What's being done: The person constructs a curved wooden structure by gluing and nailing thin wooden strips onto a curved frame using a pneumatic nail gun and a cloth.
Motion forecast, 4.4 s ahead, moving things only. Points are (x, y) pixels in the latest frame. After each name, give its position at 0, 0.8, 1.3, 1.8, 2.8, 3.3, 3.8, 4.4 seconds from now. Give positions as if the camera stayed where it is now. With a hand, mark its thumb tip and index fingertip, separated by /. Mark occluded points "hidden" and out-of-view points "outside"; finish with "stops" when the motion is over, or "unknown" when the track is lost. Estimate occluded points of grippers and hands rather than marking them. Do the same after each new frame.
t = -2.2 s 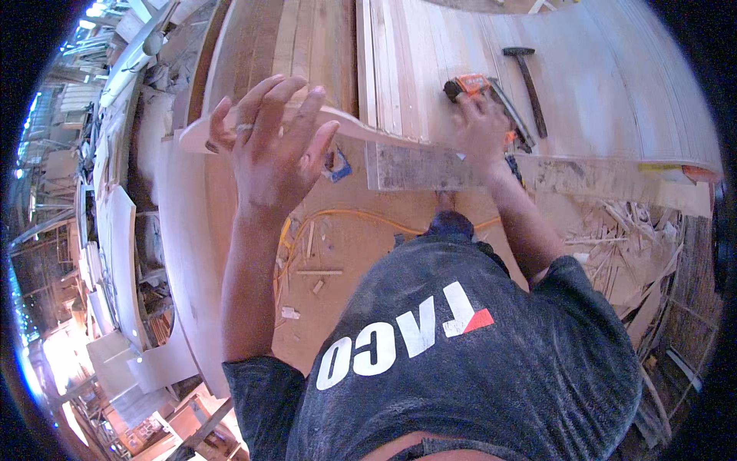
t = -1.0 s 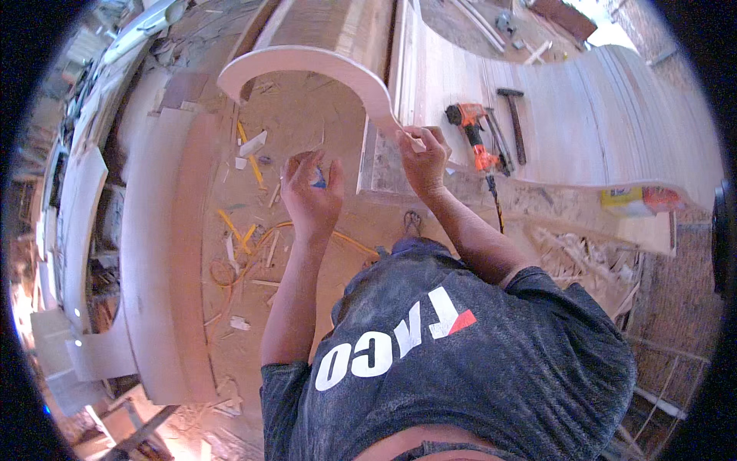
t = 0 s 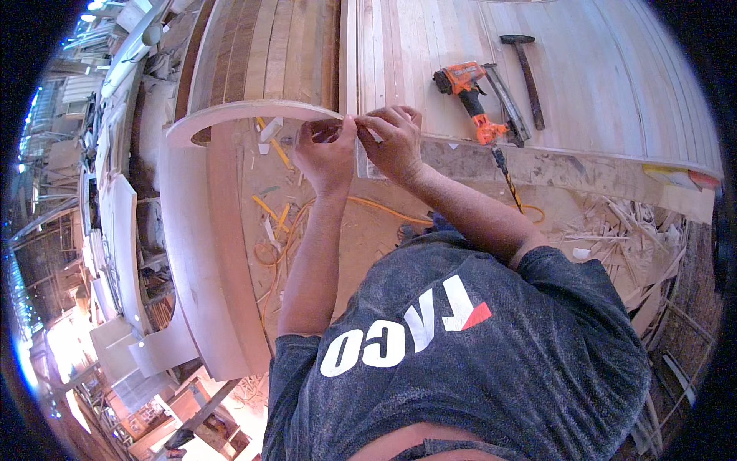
orange pneumatic nail gun: (477, 100) (477, 100) (477, 100) (477, 100) (408, 179) (385, 187) stops
left hand: (349, 118)/(336, 123) (347, 121)/(338, 127) (347, 120)/(336, 127) (347, 135)/(336, 129) (332, 156)/(353, 158) (350, 166)/(364, 166) (352, 165)/(364, 165) (358, 171)/(368, 167)
right hand: (359, 126)/(360, 122) (358, 127)/(360, 126) (358, 128)/(362, 130) (406, 119)/(410, 111) (414, 213)/(407, 153) (398, 221)/(383, 165) stops

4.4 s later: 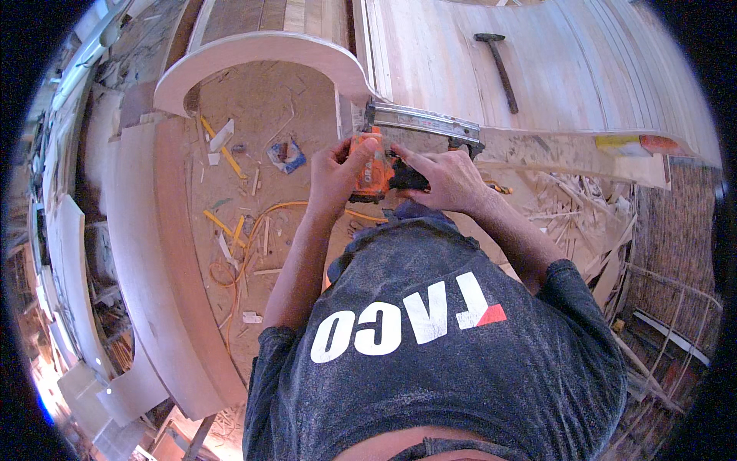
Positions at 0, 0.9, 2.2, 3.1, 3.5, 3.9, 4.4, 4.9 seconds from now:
orange pneumatic nail gun: (398, 163) (463, 127) outside outside outside outside outside outside
left hand: (374, 144)/(376, 143) (392, 136)/(397, 140) (388, 46)/(376, 39) stops
right hand: (413, 196)/(396, 143) (486, 151)/(475, 111) outside outside outside outside outside outside

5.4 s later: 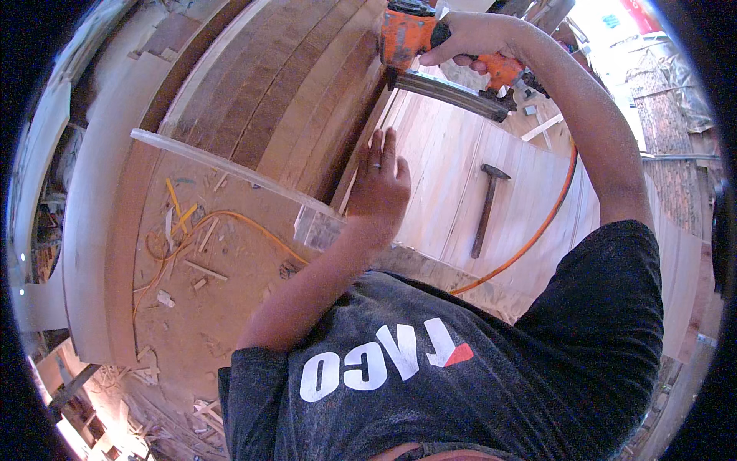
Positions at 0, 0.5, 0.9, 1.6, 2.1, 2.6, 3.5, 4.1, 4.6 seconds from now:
orange pneumatic nail gun: (438, 53) (432, 63) (425, 86) (415, 97) (401, 121) (449, 151) (507, 248) (493, 222) (462, 190)
left hand: (394, 177)/(397, 157) (372, 296)/(383, 265) (289, 222)/(274, 206) (303, 180)/(278, 164) (301, 177)/(280, 165) (285, 223)/(269, 211) (371, 122)/(364, 111) (363, 121)/(360, 118) (231, 233)/(186, 227)
right hand: (424, 63)/(448, 62) (424, 75)/(455, 70) (416, 100)/(436, 86) (406, 123)/(429, 106) (399, 157)/(420, 131) (442, 189)/(451, 166) (501, 266)/(508, 245) (493, 243)/(497, 215) (459, 217)/(471, 187)

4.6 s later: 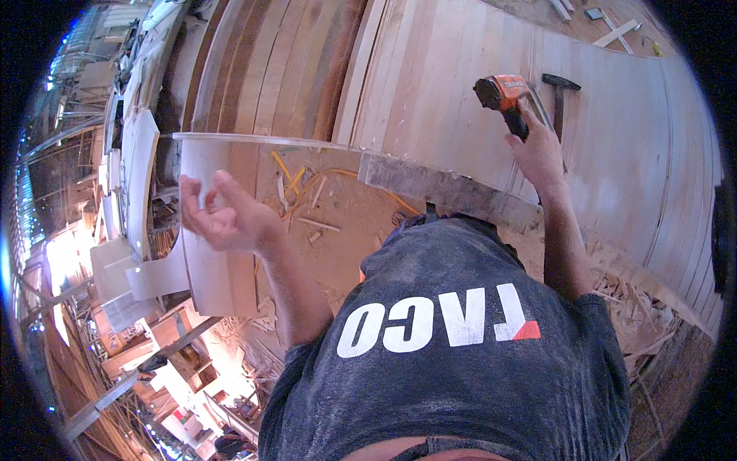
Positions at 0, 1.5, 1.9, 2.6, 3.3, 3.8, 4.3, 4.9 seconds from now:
orange pneumatic nail gun: (510, 104) (515, 118) stops
thin wooden strip: outside outside outside outside outside (217, 221) (195, 221) (147, 159)
left hand: (220, 175)/(194, 178) (340, 257)/(335, 253) (351, 247)/(341, 245) (351, 247)/(338, 246) (354, 260)/(348, 260) (275, 281)/(280, 277) (187, 236)/(192, 222) (141, 163)/(144, 162)
right hand: (513, 136)/(520, 99) (393, 50)/(409, 49) (472, 19)/(482, 21) (559, 21)/(566, 20) (585, 20)/(576, 6) (252, 240)/(259, 230) (245, 205)/(249, 197) (252, 89)/(258, 86)

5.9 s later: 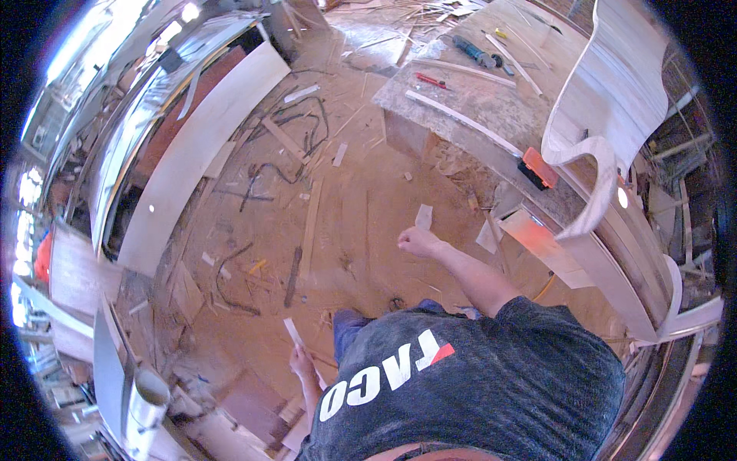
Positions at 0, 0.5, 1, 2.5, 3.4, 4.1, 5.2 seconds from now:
thin wooden strip: (303, 352) (249, 247) (264, 124) (345, 0) outside outside outside
white cloth-like glue bag: (431, 50) (431, 50) (436, 44) (383, 21) (376, 20) (369, 21) (368, 15)
left hand: (297, 344)/(306, 347) (251, 253)/(257, 261) (261, 127)/(265, 132) (346, 14)/(351, 20) (347, 13)/(352, 18) (345, 16)/(351, 20) (340, 14)/(345, 13)
right hand: (401, 247)/(402, 245) (387, 174)/(390, 177) (428, 52)/(435, 57) (391, 15)/(390, 22) (383, 13)/(388, 19) (369, 19)/(379, 22) (372, 9)/(378, 12)

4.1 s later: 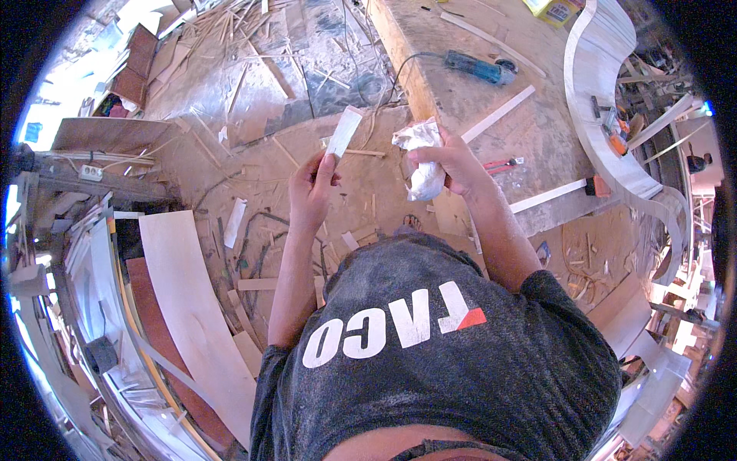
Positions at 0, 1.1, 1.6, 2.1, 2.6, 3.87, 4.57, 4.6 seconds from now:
thin wooden strip: (336, 144) (312, 183) (307, 188) (308, 186) (314, 185) (274, 137) (272, 166) (276, 165)
white cloth-like glue bag: (423, 158) (439, 162) (440, 165) (440, 161) (437, 158) (456, 148) (419, 132) (410, 131)
left hand: (329, 158)/(334, 152) (339, 172)/(338, 159) (338, 175)/(338, 159) (339, 174)/(338, 159) (344, 174)/(345, 158) (284, 156)/(272, 138) (269, 154)/(267, 141) (274, 156)/(272, 142)
right hand: (413, 151)/(411, 132) (419, 132)/(414, 121) (419, 133)/(412, 126) (419, 132)/(413, 126) (415, 133)/(413, 124) (453, 117)/(455, 109) (414, 100)/(416, 90) (406, 97)/(409, 86)

